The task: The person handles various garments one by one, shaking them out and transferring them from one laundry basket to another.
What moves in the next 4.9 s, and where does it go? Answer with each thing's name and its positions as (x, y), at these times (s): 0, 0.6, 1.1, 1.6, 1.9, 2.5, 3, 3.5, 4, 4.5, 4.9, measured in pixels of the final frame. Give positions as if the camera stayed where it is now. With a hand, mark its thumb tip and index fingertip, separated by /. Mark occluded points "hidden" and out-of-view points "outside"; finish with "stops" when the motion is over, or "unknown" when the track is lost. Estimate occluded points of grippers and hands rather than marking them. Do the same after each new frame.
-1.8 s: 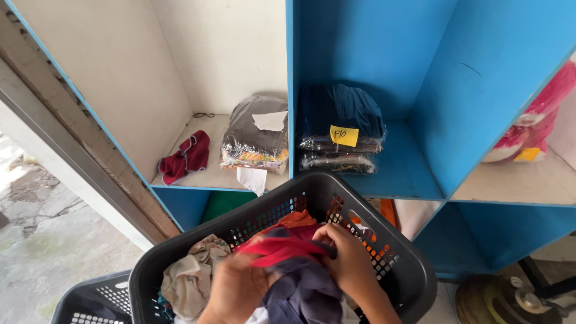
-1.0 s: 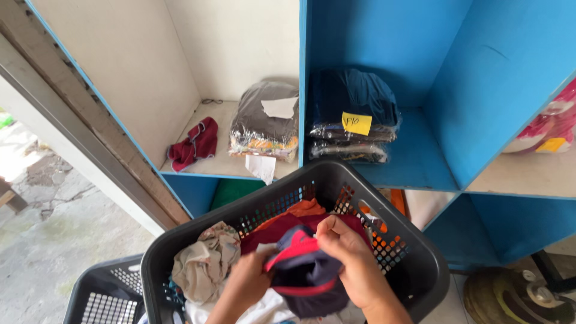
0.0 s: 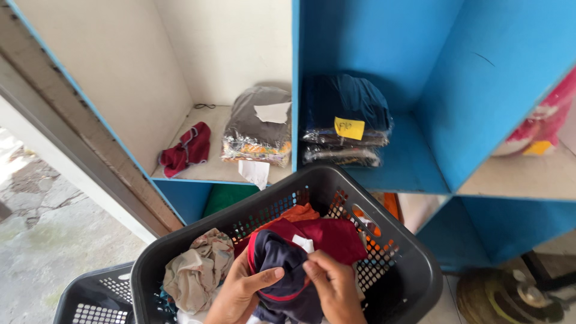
navy shirt with red trim: (284, 277) (276, 276) (284, 274) (290, 259) (315, 262) (234, 286) (250, 294) (285, 270) (243, 294) (281, 292) (305, 277)
left hand: (277, 276)/(277, 239) (253, 258)/(267, 243) (265, 274)/(265, 254) (296, 280)/(289, 268) (276, 293)/(264, 263) (246, 285)/(252, 257) (256, 286)/(247, 255) (235, 284)/(236, 261) (208, 271)/(232, 241) (246, 261)/(234, 246) (266, 276)/(267, 268)
right hand: (304, 262)/(302, 268) (317, 269)/(313, 272) (329, 256)/(326, 244) (292, 255)/(284, 240) (414, 210)/(407, 201) (253, 290)/(252, 261) (250, 305)/(255, 295) (339, 242)/(332, 236) (322, 256)/(324, 257) (328, 257)/(318, 260) (337, 236)/(338, 254)

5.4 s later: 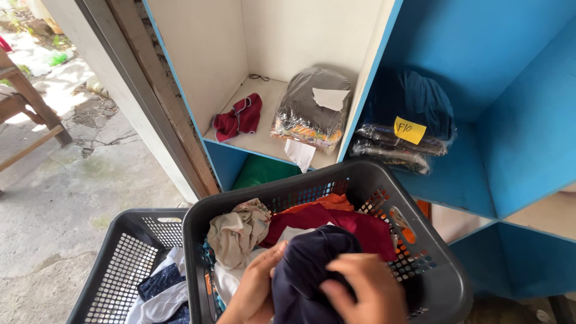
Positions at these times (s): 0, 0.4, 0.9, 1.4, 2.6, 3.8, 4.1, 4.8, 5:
navy shirt with red trim: (311, 274) (265, 269) (293, 281) (317, 288) (283, 256) (339, 271) (312, 286) (322, 274) (307, 286)
left hand: (283, 243)/(298, 243) (227, 254)/(244, 245) (229, 241)/(239, 239) (272, 266)/(273, 263) (212, 241)/(228, 249) (294, 279)/(292, 261) (279, 267)/(283, 245) (286, 291)/(286, 266) (276, 287)/(282, 264)
right hand: (329, 285)/(338, 267) (338, 255)/(339, 248) (338, 265)/(327, 261) (353, 245)/(368, 256) (317, 248)/(330, 247) (389, 240)/(386, 229) (346, 255)/(355, 241) (343, 262)/(340, 233) (324, 288)/(320, 240)

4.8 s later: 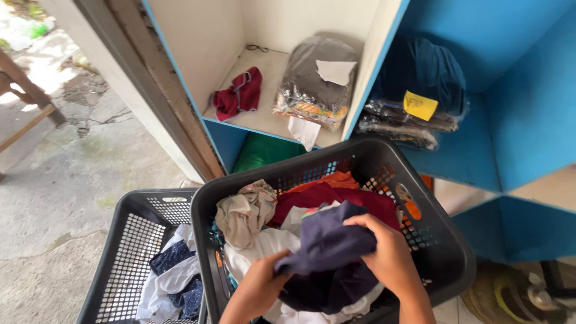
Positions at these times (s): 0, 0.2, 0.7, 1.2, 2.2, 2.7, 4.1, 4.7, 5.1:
navy shirt with red trim: (328, 257) (314, 268) (328, 276) (295, 269) (319, 272) (290, 267) (317, 266) (301, 268) (313, 266)
left hand: (293, 272)/(291, 248) (283, 269)/(287, 246) (291, 270)/(294, 251) (289, 270)/(287, 241) (290, 261)/(290, 247) (265, 249)/(276, 243) (323, 264)/(315, 269) (249, 249)/(252, 237) (306, 265)/(295, 258)
right hand: (351, 246)/(347, 217) (332, 271)/(327, 225) (362, 260)/(347, 231) (305, 272)/(310, 254) (356, 227)/(362, 219) (314, 261)/(312, 240) (340, 234)/(336, 237) (349, 254)/(341, 237) (339, 258)/(339, 247)

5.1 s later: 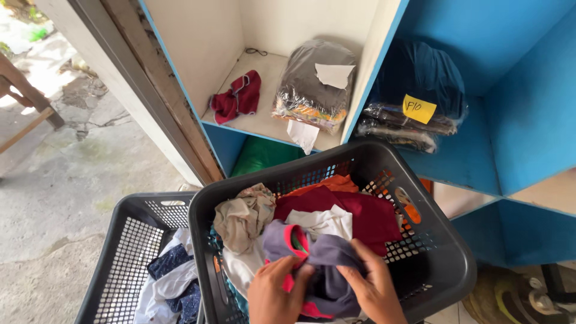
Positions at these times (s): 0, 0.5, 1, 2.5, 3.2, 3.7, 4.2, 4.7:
navy shirt with red trim: (315, 268) (297, 267) (306, 268) (311, 262) (312, 271) (321, 259) (317, 255) (243, 254)
left hand: (308, 267)/(297, 261) (287, 260)/(289, 260) (301, 276)/(302, 242) (319, 270)/(312, 260) (282, 266)/(274, 268) (340, 285)/(318, 281) (276, 245)/(280, 256) (152, 253)/(171, 224)
right hand: (341, 261)/(341, 249) (314, 277)/(309, 267) (310, 280)/(314, 253) (349, 254)/(359, 249) (345, 260)/(346, 260) (363, 256)/(365, 258) (361, 232)/(359, 227) (297, 268)/(300, 252)

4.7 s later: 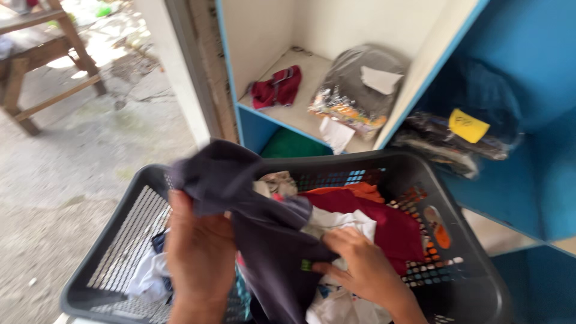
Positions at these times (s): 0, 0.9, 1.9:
navy shirt with red trim: (265, 229) (256, 229) (286, 207)
left hand: (174, 197)/(201, 171) (213, 202)/(219, 182) (199, 208)/(208, 171)
right hand: (318, 263)/(324, 247) (278, 235)/(276, 220) (397, 157)/(400, 141)

